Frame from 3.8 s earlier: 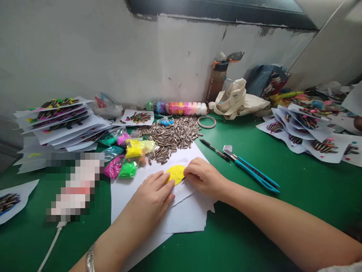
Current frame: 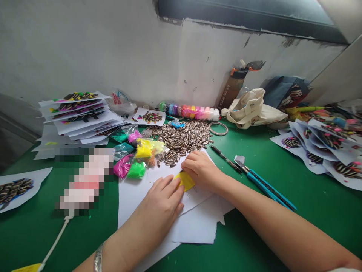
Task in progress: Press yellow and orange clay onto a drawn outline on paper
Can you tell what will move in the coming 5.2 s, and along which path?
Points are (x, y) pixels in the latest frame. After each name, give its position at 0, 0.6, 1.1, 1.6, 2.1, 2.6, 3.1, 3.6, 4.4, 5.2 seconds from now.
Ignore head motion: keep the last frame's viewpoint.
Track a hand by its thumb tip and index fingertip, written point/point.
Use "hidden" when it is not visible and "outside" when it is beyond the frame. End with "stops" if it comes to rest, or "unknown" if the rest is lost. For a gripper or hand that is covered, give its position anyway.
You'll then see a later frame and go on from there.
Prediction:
left hand: (179, 201)/(185, 189) (180, 201)/(186, 189) (180, 200)/(188, 190) (179, 199)/(186, 188) (179, 200)/(187, 188) (179, 200)/(187, 191) (179, 199)/(186, 192) (175, 194)/(181, 194) (174, 195)/(177, 196) (174, 194)/(178, 196)
right hand: (183, 166)/(184, 172) (185, 163)/(184, 168) (189, 167)/(189, 172) (191, 168)/(192, 173) (186, 171)/(187, 174) (183, 171)/(185, 175) (183, 173)/(184, 176) (182, 173)/(182, 177) (184, 172)/(185, 176) (188, 171)/(187, 174)

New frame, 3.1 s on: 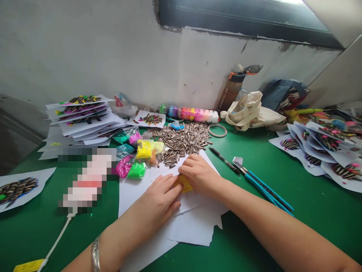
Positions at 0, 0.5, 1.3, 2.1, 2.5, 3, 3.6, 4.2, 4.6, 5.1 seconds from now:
left hand: (178, 199)/(185, 192) (174, 193)/(179, 194) (173, 195)/(176, 196) (173, 194)/(177, 196) (173, 195)/(176, 195) (172, 194)/(177, 197) (175, 196)/(179, 196) (174, 197)/(178, 198) (173, 198)/(174, 202) (172, 191)/(175, 193)

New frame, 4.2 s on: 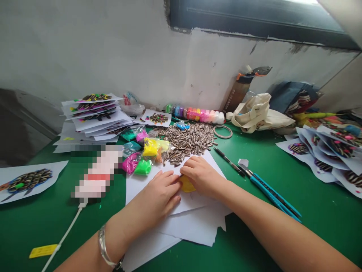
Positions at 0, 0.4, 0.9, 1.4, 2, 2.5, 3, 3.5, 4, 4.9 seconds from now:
left hand: (179, 194)/(183, 196) (178, 195)/(179, 199) (177, 189)/(180, 191) (177, 189)/(179, 195) (174, 188)/(177, 188) stops
right hand: (184, 175)/(184, 178) (184, 174)/(184, 178) (183, 172)/(183, 177) (184, 174)/(182, 178) (182, 176)/(182, 179) (180, 178)/(180, 181) (180, 179)/(181, 181) (187, 173)/(185, 177) (189, 171)/(189, 177) (194, 173)/(192, 178)

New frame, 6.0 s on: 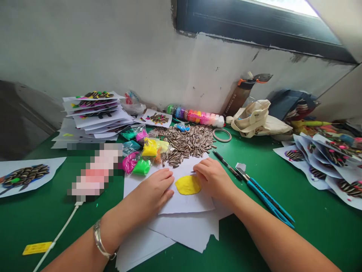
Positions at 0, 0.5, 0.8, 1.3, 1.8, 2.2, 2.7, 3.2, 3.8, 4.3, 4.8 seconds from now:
left hand: (171, 190)/(176, 187) (172, 189)/(177, 188) (173, 189)/(177, 188) (173, 189)/(177, 188) (173, 189)/(177, 187) (173, 189)/(178, 188) (175, 188)/(180, 180) (185, 203)/(191, 186) (183, 200)/(185, 181) stops
right hand: (198, 170)/(195, 175) (198, 174)/(198, 180) (199, 174)/(195, 179) (202, 174)/(197, 179) (203, 175)/(199, 181) (205, 172)/(200, 177) (200, 172)/(197, 177) (197, 170)/(194, 175) (203, 169)/(193, 167) (204, 193)/(197, 187) (197, 202)/(193, 189)

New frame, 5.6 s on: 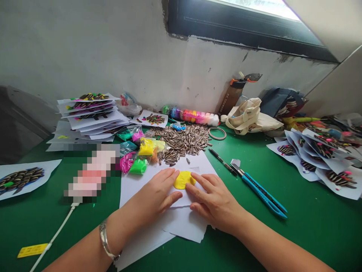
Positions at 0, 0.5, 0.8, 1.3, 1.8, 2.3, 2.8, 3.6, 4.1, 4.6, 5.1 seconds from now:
left hand: (179, 193)/(181, 174) (161, 182)/(175, 177) (162, 185)/(177, 182) (162, 185)/(175, 182) (163, 185)/(175, 180) (164, 184)/(176, 182) (164, 183)/(174, 181) stops
right hand: (192, 204)/(185, 187) (191, 200)/(186, 183) (173, 207)/(171, 183) (173, 200)/(171, 178) (174, 196)/(171, 179) (175, 195)/(171, 179) (188, 209)/(179, 189) (195, 198)/(187, 185) (193, 201)/(187, 190) (196, 196)/(190, 189) (195, 196)/(188, 189)

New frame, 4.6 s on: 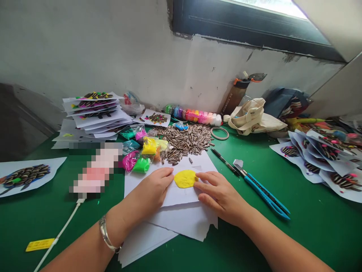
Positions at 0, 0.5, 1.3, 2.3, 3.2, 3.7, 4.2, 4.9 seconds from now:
small bag of orange clay: (157, 155) (157, 155) (157, 155) (154, 145) (188, 165) (191, 164) (190, 163) (193, 164)
left hand: (168, 182)/(178, 178) (168, 182)/(178, 177) (168, 179)/(175, 174) (158, 144)/(162, 143) (191, 163)/(190, 162) (196, 169)/(196, 168) (192, 169)/(194, 170) (198, 172)/(197, 175)
right hand: (199, 196)/(192, 188) (197, 195)/(191, 189) (197, 189)/(190, 171) (198, 162)/(192, 158) (191, 169)/(187, 167) (193, 168)/(191, 168) (191, 172)/(187, 170) (192, 170)/(194, 176)

